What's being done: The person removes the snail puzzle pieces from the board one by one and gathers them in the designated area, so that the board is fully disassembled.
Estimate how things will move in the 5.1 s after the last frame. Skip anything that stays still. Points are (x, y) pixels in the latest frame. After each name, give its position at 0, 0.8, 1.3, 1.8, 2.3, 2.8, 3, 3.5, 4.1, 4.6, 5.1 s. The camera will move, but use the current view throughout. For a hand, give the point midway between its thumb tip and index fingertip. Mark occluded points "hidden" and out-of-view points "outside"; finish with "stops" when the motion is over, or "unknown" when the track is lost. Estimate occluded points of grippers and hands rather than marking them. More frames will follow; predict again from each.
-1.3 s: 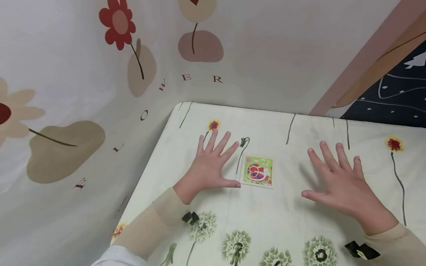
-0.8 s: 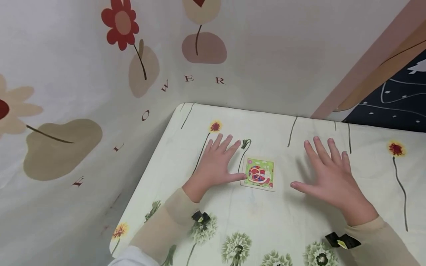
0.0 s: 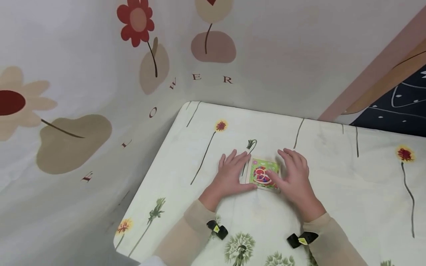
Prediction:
green corner puzzle piece with pink mark: (256, 163) (256, 163) (256, 163) (257, 162) (257, 163) (256, 162) (258, 162) (271, 161) (293, 165) stops
right hand: (268, 162) (252, 163) (251, 164) (252, 164) (252, 164) (250, 163) (252, 164) (268, 163) (290, 166) (291, 167) (283, 165)

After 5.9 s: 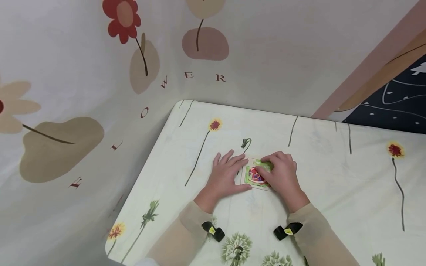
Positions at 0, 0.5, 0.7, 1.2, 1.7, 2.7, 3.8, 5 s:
green edge puzzle piece: (260, 163) (260, 163) (260, 163) (260, 163) (260, 162) (291, 163) (297, 165) (304, 165)
right hand: (254, 165) (254, 165) (254, 165) (254, 165) (254, 165) (288, 166) (296, 168) (264, 166)

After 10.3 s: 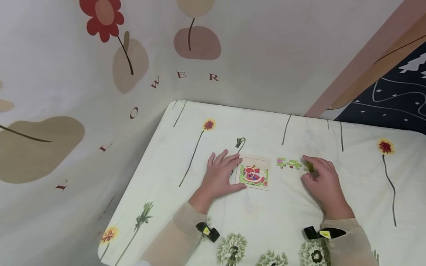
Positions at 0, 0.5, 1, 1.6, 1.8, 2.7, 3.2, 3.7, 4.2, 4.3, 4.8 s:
green and red puzzle piece: (246, 171) (246, 171) (246, 171) (246, 171) (246, 171) (247, 170) (246, 170) (255, 167) (278, 169) (280, 169) (282, 172)
right hand: (301, 165) (300, 163) (289, 161) (246, 166) (241, 169) (240, 172) (239, 171) (249, 167) (273, 167) (274, 168) (278, 172)

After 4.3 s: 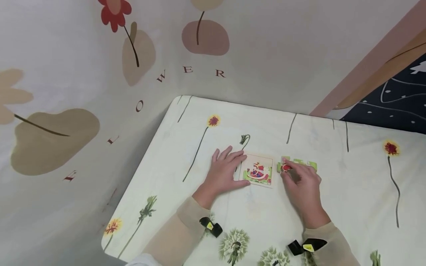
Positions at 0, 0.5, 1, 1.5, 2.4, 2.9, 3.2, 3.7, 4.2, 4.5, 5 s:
red and purple snail-shell puzzle piece: (258, 169) (258, 169) (258, 169) (258, 169) (259, 168) (258, 168) (260, 167) (266, 167) (268, 169) (280, 171) (293, 175)
right hand: (278, 166) (281, 171) (272, 168) (251, 165) (250, 166) (249, 167) (253, 166) (258, 168) (261, 170) (272, 172) (288, 177)

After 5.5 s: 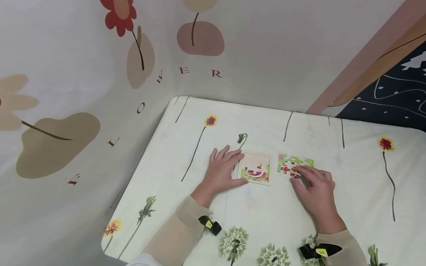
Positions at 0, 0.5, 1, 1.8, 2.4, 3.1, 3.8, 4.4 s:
right hand: (289, 174) (287, 176) (287, 172) (258, 168) (255, 169) (256, 169) (256, 169) (252, 172)

